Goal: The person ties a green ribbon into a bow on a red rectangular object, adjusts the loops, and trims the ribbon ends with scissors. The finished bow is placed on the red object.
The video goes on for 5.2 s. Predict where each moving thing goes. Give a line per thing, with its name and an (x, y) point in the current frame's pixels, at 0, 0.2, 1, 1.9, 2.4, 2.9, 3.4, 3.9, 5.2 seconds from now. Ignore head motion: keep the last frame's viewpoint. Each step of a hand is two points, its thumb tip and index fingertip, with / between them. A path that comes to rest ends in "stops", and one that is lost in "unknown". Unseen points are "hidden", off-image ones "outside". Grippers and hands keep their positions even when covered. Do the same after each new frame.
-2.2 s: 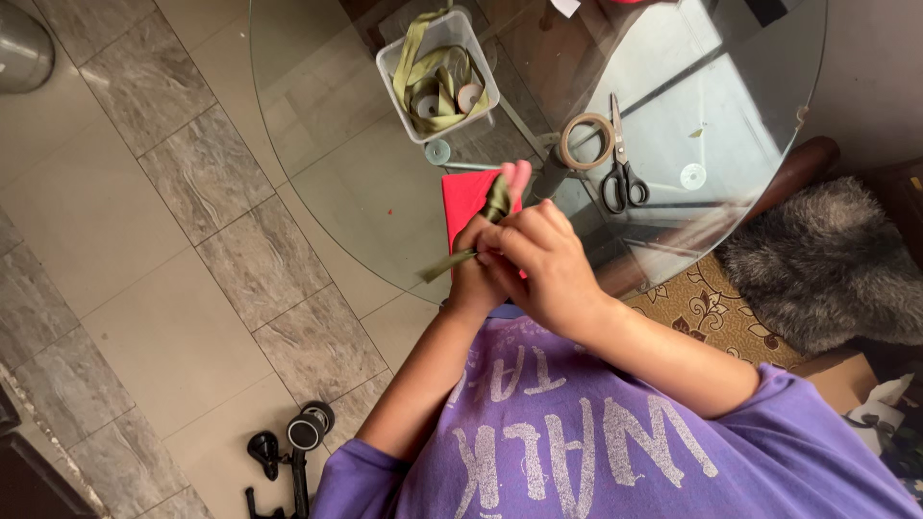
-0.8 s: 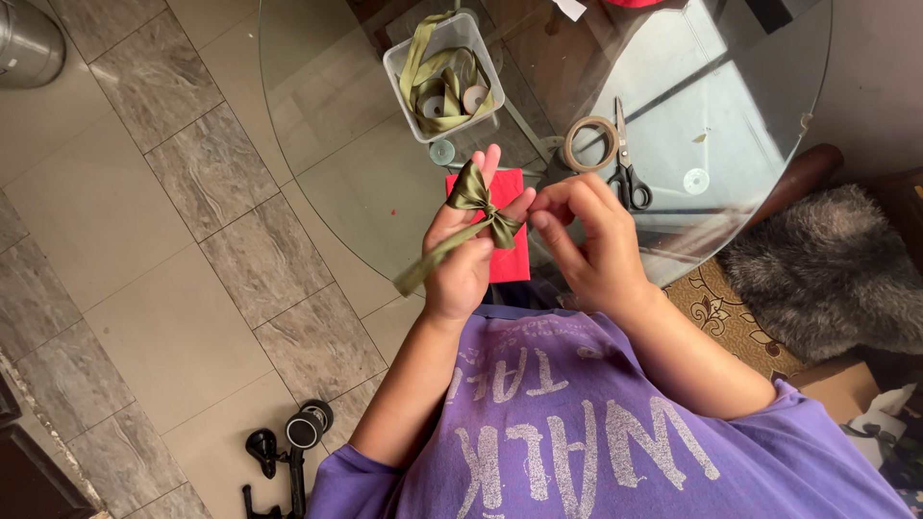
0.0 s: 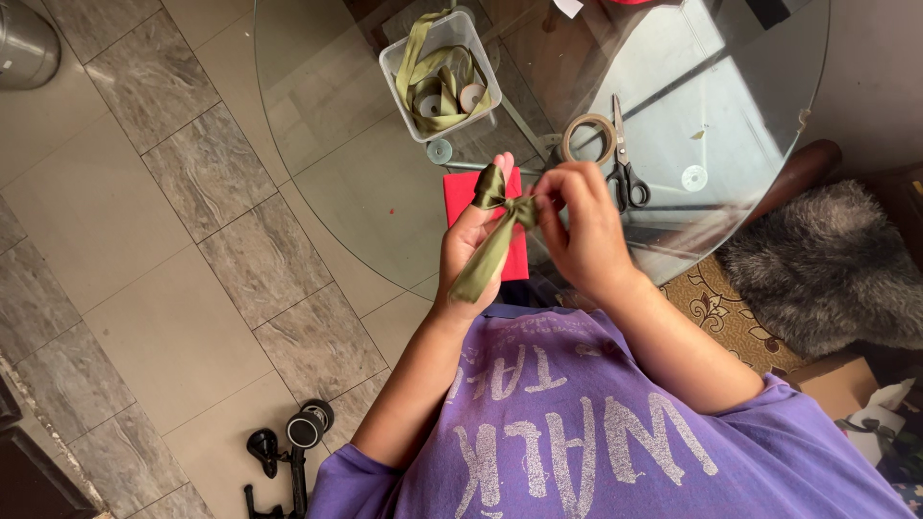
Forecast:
green satin ribbon bow: (509, 205) (513, 204) (517, 203) (530, 189) (513, 218) (500, 206) (504, 203) (513, 195) (519, 192)
left hand: (517, 217)/(499, 155) (522, 234)/(501, 170) (517, 230)/(532, 206) (455, 208)/(469, 191) (508, 233)/(500, 213) (501, 218)/(488, 219) (509, 225)/(500, 201) (496, 221)/(508, 207) (520, 235)/(503, 232)
right hand: (543, 199)/(545, 187) (542, 200)/(546, 190) (527, 193)/(526, 188) (532, 209)/(545, 187) (529, 236)/(518, 226) (528, 212)/(536, 191) (521, 213)/(532, 189) (540, 212)/(561, 174) (533, 227)/(543, 216)

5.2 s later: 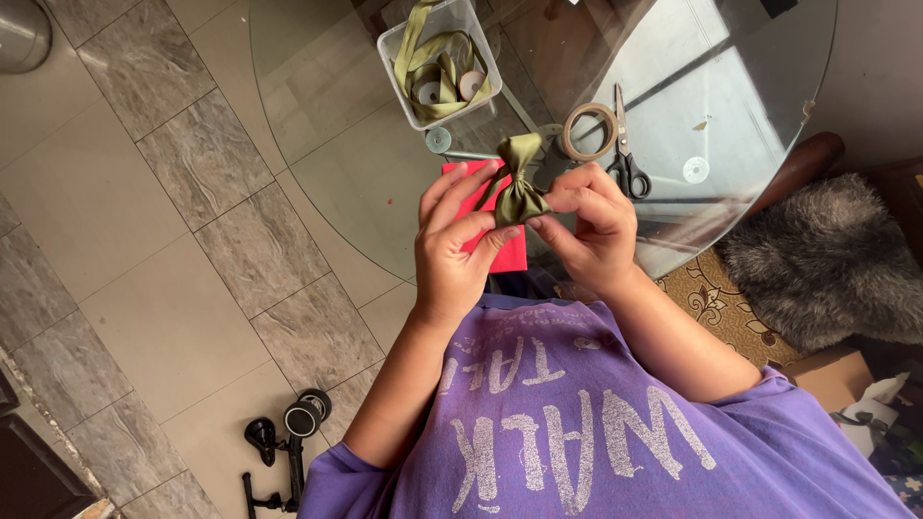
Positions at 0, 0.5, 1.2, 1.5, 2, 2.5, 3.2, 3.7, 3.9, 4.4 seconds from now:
left hand: (519, 226)/(501, 223) (509, 221)/(499, 208) (510, 217)/(495, 204) (508, 208)/(492, 199) (505, 205)/(489, 198) (514, 213)/(503, 200) (500, 209)/(499, 201) (514, 219)/(501, 211) (502, 211)/(474, 190) (502, 203)/(496, 198)
right hand: (532, 218)/(542, 206) (533, 236)/(543, 226) (548, 219)/(534, 215) (550, 211)/(538, 200) (527, 208)/(529, 198) (519, 214)/(520, 199) (513, 222)/(522, 208) (536, 202)/(530, 198) (531, 210)/(523, 207) (536, 200)/(537, 199)

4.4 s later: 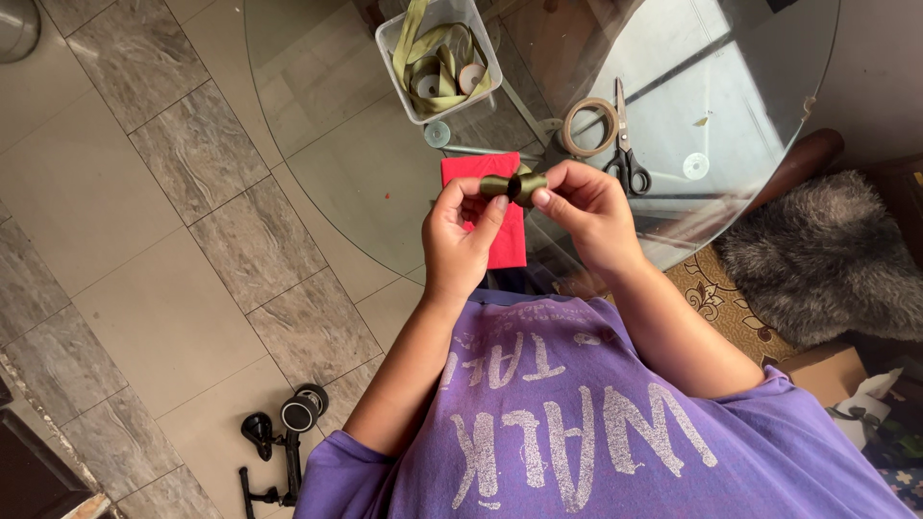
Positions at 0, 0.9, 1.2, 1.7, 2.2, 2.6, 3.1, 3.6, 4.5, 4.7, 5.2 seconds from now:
green satin ribbon bow: (518, 186) (517, 183) (518, 178) (522, 176) (518, 198) (513, 221) (512, 240) (516, 237) (499, 206) stops
left hand: (504, 197)/(497, 191) (509, 216)/(509, 193) (513, 209)/(521, 194) (506, 208)/(508, 208) (481, 204)/(491, 205) (471, 242)/(474, 166) (512, 251)/(497, 238) (516, 242)/(507, 214) (502, 205)/(493, 196) (513, 208)/(499, 199) (509, 206)/(494, 186)
right hand: (538, 194)/(539, 193) (532, 199)/(537, 187) (525, 206)/(540, 192) (533, 210)/(549, 182) (550, 220)/(546, 186) (531, 247)/(538, 220) (541, 253)/(534, 242) (544, 234)/(533, 222) (531, 206)/(524, 185) (528, 204)/(520, 182) (533, 190)/(528, 173)

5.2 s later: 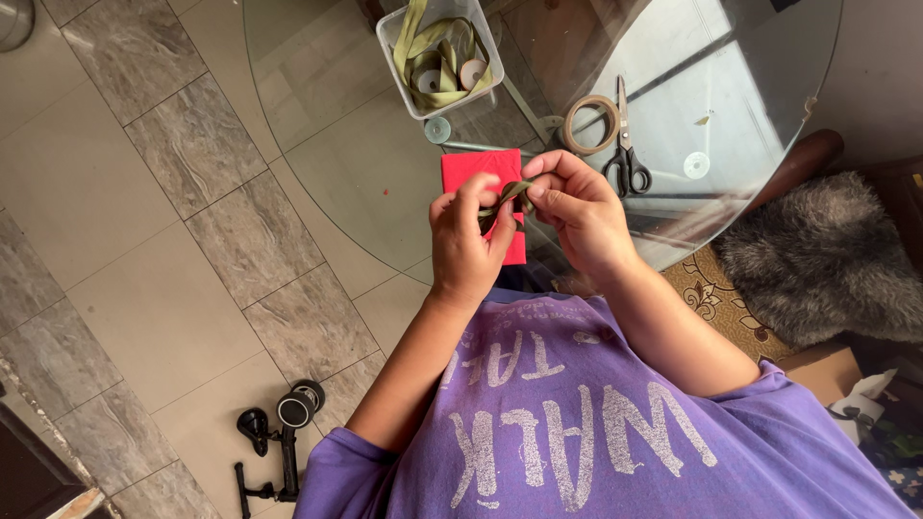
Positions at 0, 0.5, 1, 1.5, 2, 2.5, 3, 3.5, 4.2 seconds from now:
green satin ribbon bow: (508, 200) (514, 219) (517, 217) (507, 206) (492, 199) (511, 199) (524, 204) (523, 201) (517, 199)
left hand: (510, 202)/(496, 183) (490, 210)/(513, 215) (500, 209)/(510, 211) (510, 210)/(507, 200) (509, 212)/(501, 192) (521, 219)/(514, 193) (507, 204)/(507, 194) (513, 211)/(517, 200) (505, 214)/(508, 207)
right hand: (534, 187)/(530, 170) (538, 193)/(525, 178) (539, 216)/(528, 195) (530, 208)/(537, 181) (520, 211)/(524, 208) (530, 199)/(519, 183) (529, 183)/(527, 180) (532, 179)/(534, 176) (525, 210)/(532, 212)

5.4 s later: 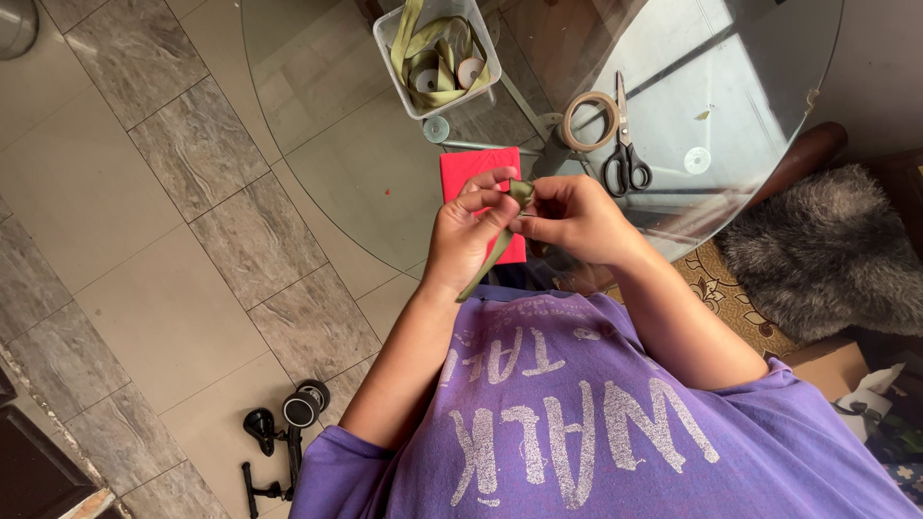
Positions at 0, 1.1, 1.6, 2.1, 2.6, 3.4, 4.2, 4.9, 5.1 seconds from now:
green satin ribbon bow: (518, 199) (509, 205) (507, 203) (505, 208) (507, 198) (508, 206) (506, 207) (497, 202) (492, 197)
left hand: (508, 205)/(514, 203) (501, 205)/(494, 207) (489, 195)/(494, 192) (488, 200)/(483, 201) (482, 191)/(475, 198) (491, 205)/(490, 189) (488, 206)/(486, 188) (499, 202)/(490, 189) (489, 197)/(478, 188)
right hand: (516, 224)/(530, 225) (510, 224)/(530, 217) (518, 224)/(529, 211) (514, 230)/(531, 225) (521, 212)/(513, 211) (519, 213)/(518, 222) (516, 208)/(512, 217) (509, 192)/(504, 193) (526, 158)/(517, 160)

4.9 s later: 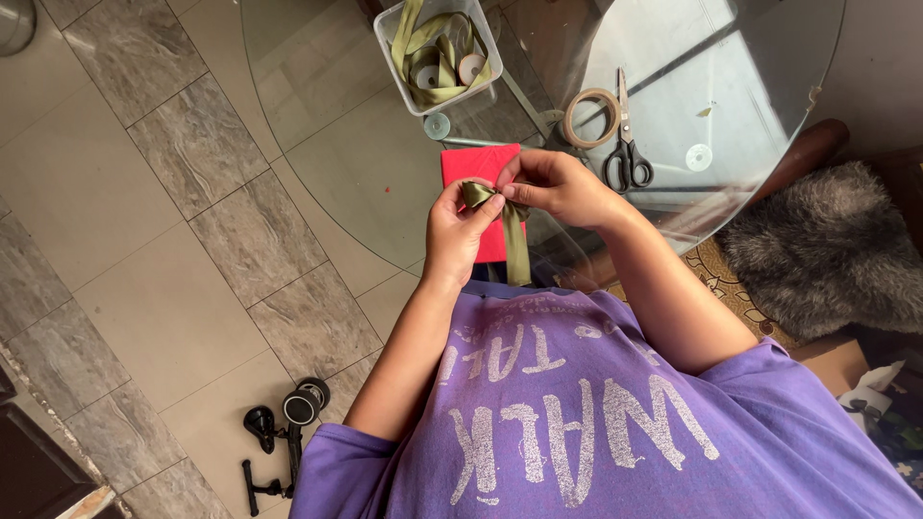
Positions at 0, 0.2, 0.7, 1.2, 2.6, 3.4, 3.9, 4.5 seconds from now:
green satin ribbon bow: (495, 198) (490, 192) (479, 182) (501, 195) (489, 191) (493, 169) (505, 191) (501, 181)
left hand: (497, 197)/(487, 185) (486, 192)/(476, 183) (477, 189)/(454, 173) (502, 208)/(479, 173) (496, 198)/(483, 179) (483, 181)/(487, 178) (496, 204)/(498, 204) (500, 195)/(499, 184)
right hand: (507, 187)/(502, 188) (523, 152)/(514, 155) (509, 200)/(509, 169) (521, 174)/(518, 170) (517, 199)/(514, 173) (493, 213)/(518, 216) (517, 186)/(522, 159) (511, 186)/(507, 172)

